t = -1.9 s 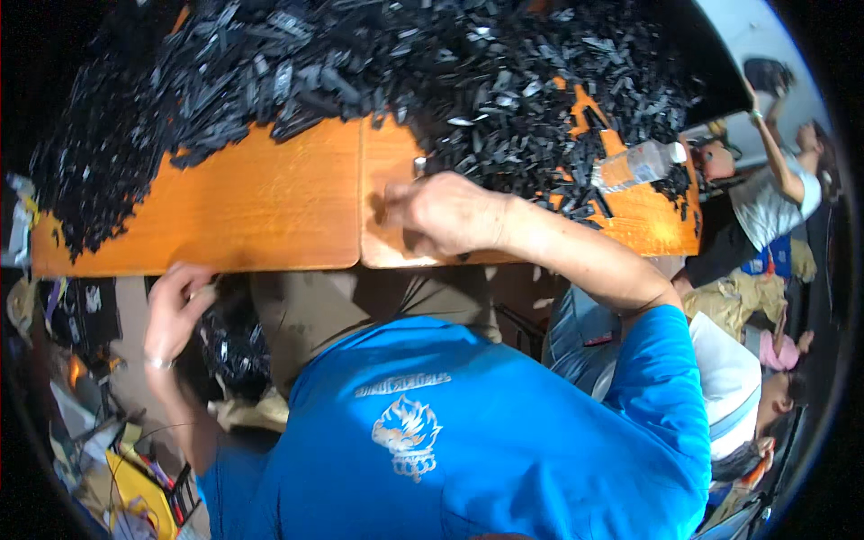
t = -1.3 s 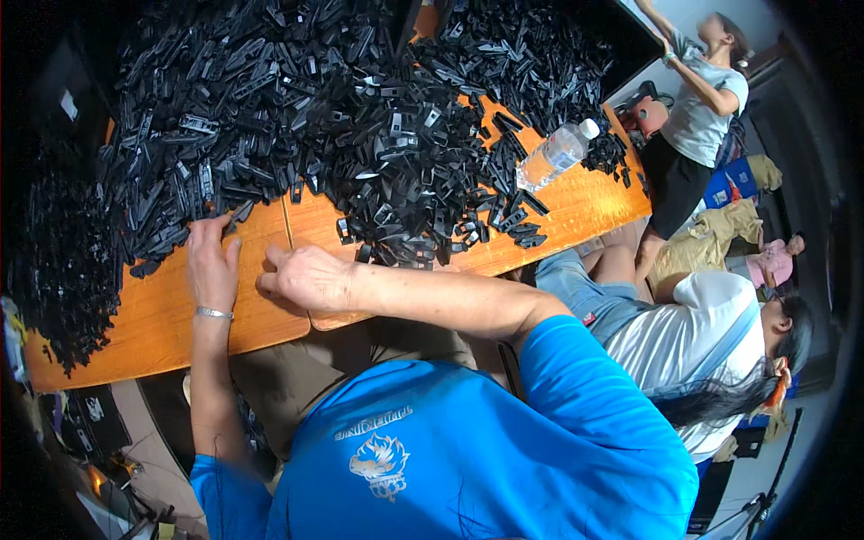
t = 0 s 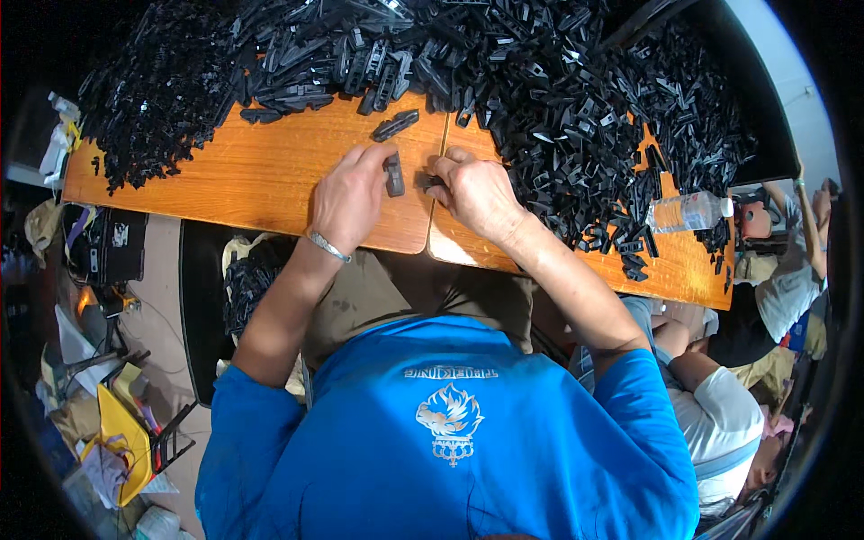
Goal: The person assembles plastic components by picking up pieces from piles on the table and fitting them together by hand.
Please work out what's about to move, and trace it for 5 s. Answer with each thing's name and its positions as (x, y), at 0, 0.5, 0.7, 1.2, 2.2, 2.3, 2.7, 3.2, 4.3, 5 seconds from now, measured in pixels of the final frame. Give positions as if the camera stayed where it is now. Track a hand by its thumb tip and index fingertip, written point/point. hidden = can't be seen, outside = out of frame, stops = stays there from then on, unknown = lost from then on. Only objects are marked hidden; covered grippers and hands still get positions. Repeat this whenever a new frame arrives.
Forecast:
long black plastic clip body: (394, 126) (394, 126) (394, 126) (394, 126) (394, 144) (389, 142) (414, 183) (392, 181) hidden hidden
short black plastic clip lever: hidden hidden hidden hidden (440, 166) (436, 173) (446, 177) (423, 175) hidden hidden
left hand: (383, 177)/(387, 157) (384, 188)/(382, 171) (387, 187)/(384, 171) (269, 224)/(273, 204) (406, 171)/(402, 163) (402, 172)/(402, 163) (404, 177)/(406, 167) (389, 191)/(384, 176) (386, 154)/(393, 126) (414, 108)/(427, 93)
right hand: (434, 194)/(438, 177) (426, 191)/(428, 168) (423, 189)/(425, 172) (476, 191)/(474, 178) (439, 180)/(441, 158) (445, 181)/(446, 162) (459, 190)/(450, 168) (429, 192)/(423, 170) (492, 182)/(485, 165) (436, 194)/(435, 182)

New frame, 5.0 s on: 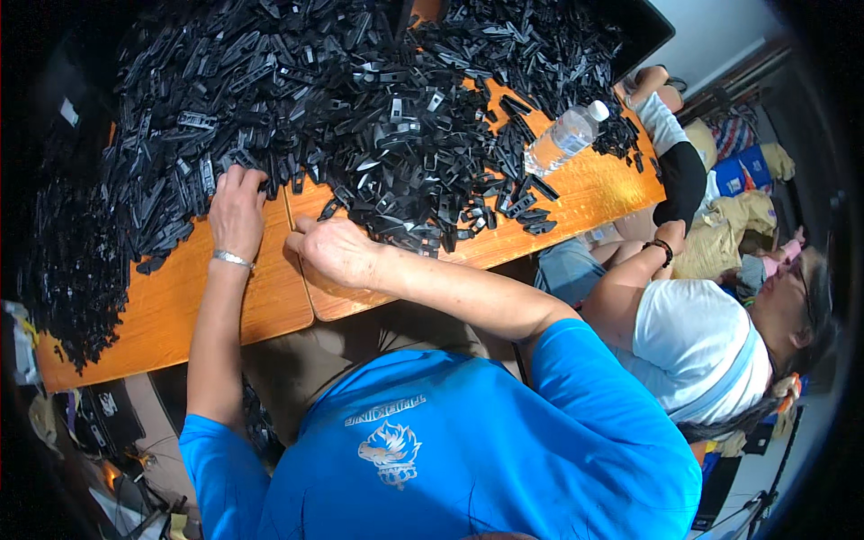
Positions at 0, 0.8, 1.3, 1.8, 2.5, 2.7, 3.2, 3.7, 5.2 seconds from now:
short black plastic clip lever: hidden (310, 264) (313, 263) (310, 266) (290, 255) (286, 254) hidden hidden hidden
left hand: (259, 197)/(261, 178) (245, 179)/(240, 167) (250, 264)/(243, 253) (268, 280)/(260, 274) (256, 283)/(245, 273) (260, 284)/(249, 275) (211, 339)/(207, 321) (254, 192)/(237, 177) (252, 291)/(244, 282)
right hand: (309, 261)/(304, 251) (322, 278)/(320, 257) (324, 276)/(313, 254) (323, 279)/(309, 256) (298, 263)/(284, 254) (293, 264)/(277, 254) (319, 251)/(314, 241) (296, 252)/(288, 239) (280, 253)/(270, 241)

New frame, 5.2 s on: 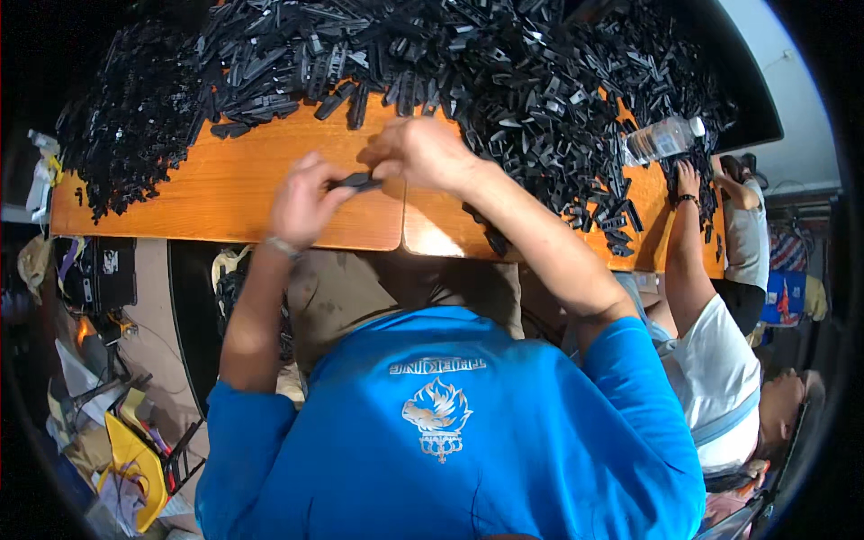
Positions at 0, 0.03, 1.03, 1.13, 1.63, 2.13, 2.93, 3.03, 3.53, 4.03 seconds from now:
long black plastic clip body: (333, 100) (333, 100) (333, 100) (350, 89) (350, 88) (361, 159) (354, 189) (352, 189) (290, 236) hidden
short black plastic clip lever: hidden hidden hidden (459, 169) (425, 174) (418, 195) (393, 184) (392, 185) (308, 237) hidden
left hand: (339, 194)/(335, 182) (328, 205)/(324, 192) (347, 136)/(343, 120) (358, 121)/(350, 102) (355, 117)/(346, 108) (351, 182)/(357, 163) (350, 197)/(343, 183) (350, 197)/(344, 183) (274, 242)/(279, 222) (350, 115)/(350, 93)
right hand: (387, 168)/(381, 152) (395, 163)/(390, 146) (464, 180)/(462, 153) (461, 185)/(460, 157) (437, 193)/(437, 178) (431, 208)/(432, 195) (397, 199)/(394, 178) (395, 198)/(391, 178) (360, 223)/(349, 209) (408, 166)/(420, 156)

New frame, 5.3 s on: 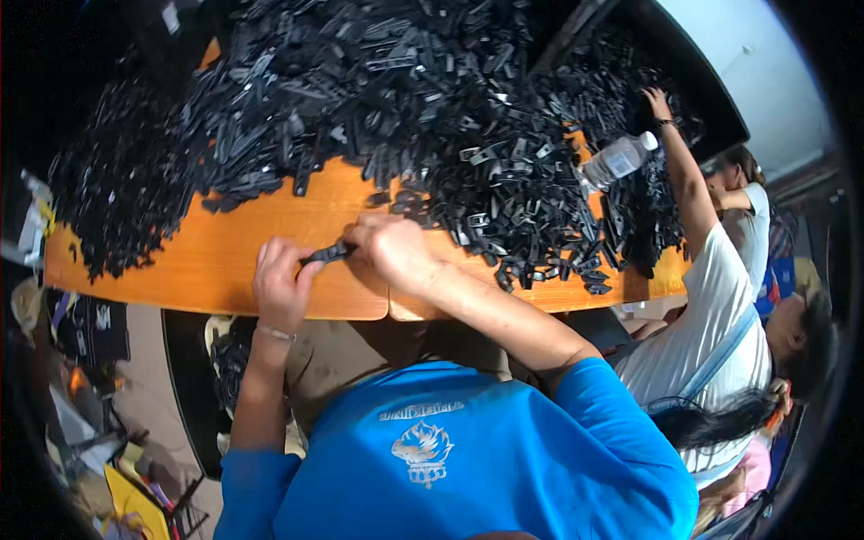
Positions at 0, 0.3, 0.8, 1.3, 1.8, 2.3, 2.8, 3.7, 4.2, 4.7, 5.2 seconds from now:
long black plastic clip body: hidden hidden hidden (359, 179) (340, 207) (330, 243) (331, 248) hidden hidden hidden hidden
short black plastic clip lever: hidden hidden hidden hidden (376, 220) (371, 235) (355, 240) hidden hidden hidden hidden
long black plastic clip body: hidden hidden hidden (374, 199) (374, 199) (374, 199) (374, 199) (385, 195) (337, 221) (327, 235) (322, 234)
short black plastic clip lever: hidden hidden hidden hidden hidden hidden hidden hidden (386, 232) (353, 221) (342, 226)
left hand: (316, 263)/(308, 255) (309, 262)/(302, 255) (331, 197)/(333, 184) (342, 187)/(339, 182) (331, 200)/(345, 191) (324, 254)/(317, 238) (330, 257)/(321, 242) (378, 208)/(376, 183) (335, 215)/(337, 206) (328, 245)/(320, 235) (328, 244)/(319, 232)
right hand: (363, 246)/(361, 241) (336, 255)/(335, 249) (372, 207)/(380, 190) (389, 239)/(382, 233) (381, 232)/(395, 214) (377, 248)/(378, 229) (365, 246)/(357, 232) (426, 220)/(423, 208) (395, 243)/(390, 224) (369, 229)/(355, 213) (353, 229)/(342, 217)

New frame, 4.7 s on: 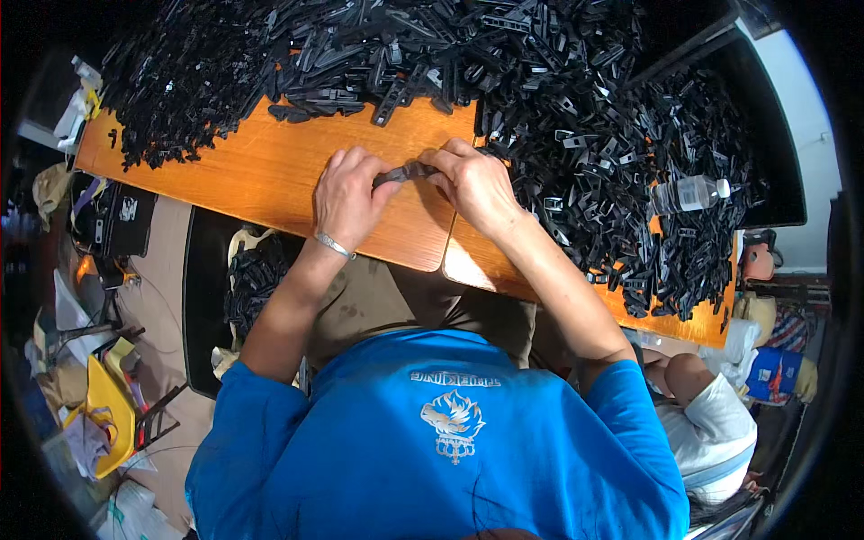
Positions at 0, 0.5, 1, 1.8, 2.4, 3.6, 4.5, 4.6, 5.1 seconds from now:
long black plastic clip body: (390, 103) (390, 103) (390, 103) (390, 103) hidden (402, 193) (386, 201) (385, 203) (365, 203)
short black plastic clip lever: hidden hidden hidden hidden hidden hidden (424, 192) (422, 196) (384, 201)
left hand: (391, 186)/(386, 173) (391, 185)/(385, 170) (392, 185)/(385, 170) (261, 203)/(266, 184) (387, 117)/(378, 103) (391, 203)/(394, 186) (384, 209)/(378, 196) (383, 211)/(377, 197) (361, 210)/(357, 197)
right hand: (438, 181)/(428, 161) (421, 177)/(414, 162) (440, 176)/(428, 159) (659, 467)/(613, 484) (710, 494)/outside (456, 187)/(454, 170) (428, 205)/(426, 182) (423, 208)/(420, 185) (394, 211)/(382, 195)

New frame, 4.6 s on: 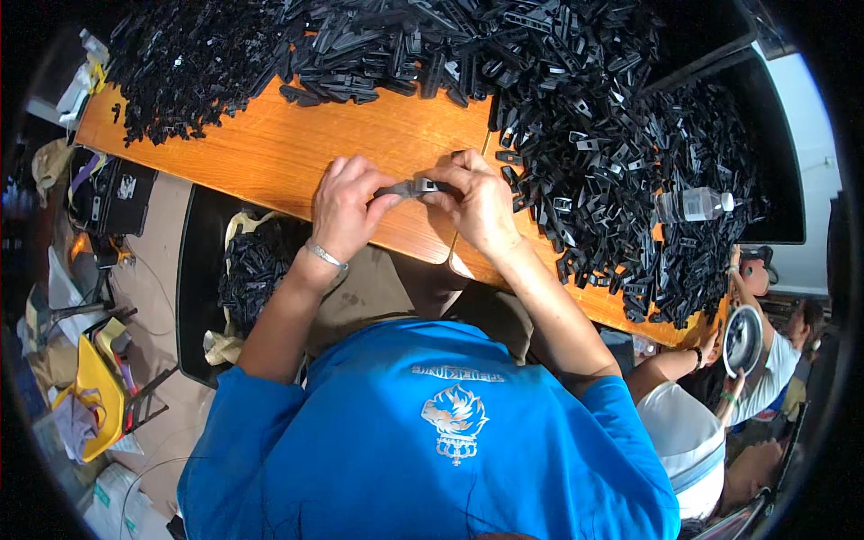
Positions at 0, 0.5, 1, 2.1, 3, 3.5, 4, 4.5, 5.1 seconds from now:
long black plastic clip body: (396, 190) (374, 190) hidden hidden hidden hidden hidden hidden hidden
short black plastic clip lever: (432, 186) (392, 189) hidden hidden hidden hidden hidden hidden hidden
long black plastic clip body: hidden hidden (358, 95) (367, 168) hidden hidden hidden hidden hidden
short black plastic clip lever: hidden hidden (455, 163) (396, 161) hidden hidden hidden hidden hidden
long black plastic clip body: hidden hidden hidden (350, 128) (352, 127) (377, 172) (382, 172) (380, 173) hidden
short black plastic clip lever: hidden hidden hidden hidden hidden (442, 182) (418, 166) (406, 168) hidden
left hand: (391, 199)/(387, 184) (369, 197)/(366, 184) (343, 110)/(352, 86) (360, 177)/(353, 164) (334, 135)/(339, 117) (366, 177)/(358, 161) (369, 183)/(361, 168) (371, 182)/(363, 171) (265, 210)/(273, 191)
right hand: (432, 198)/(431, 175) (402, 200)/(391, 183) (469, 175)/(456, 152) (410, 172)/(401, 154) (499, 177)/(505, 169) (447, 194)/(450, 173) (425, 183)/(416, 160) (419, 184)/(413, 165) (490, 177)/(488, 165)

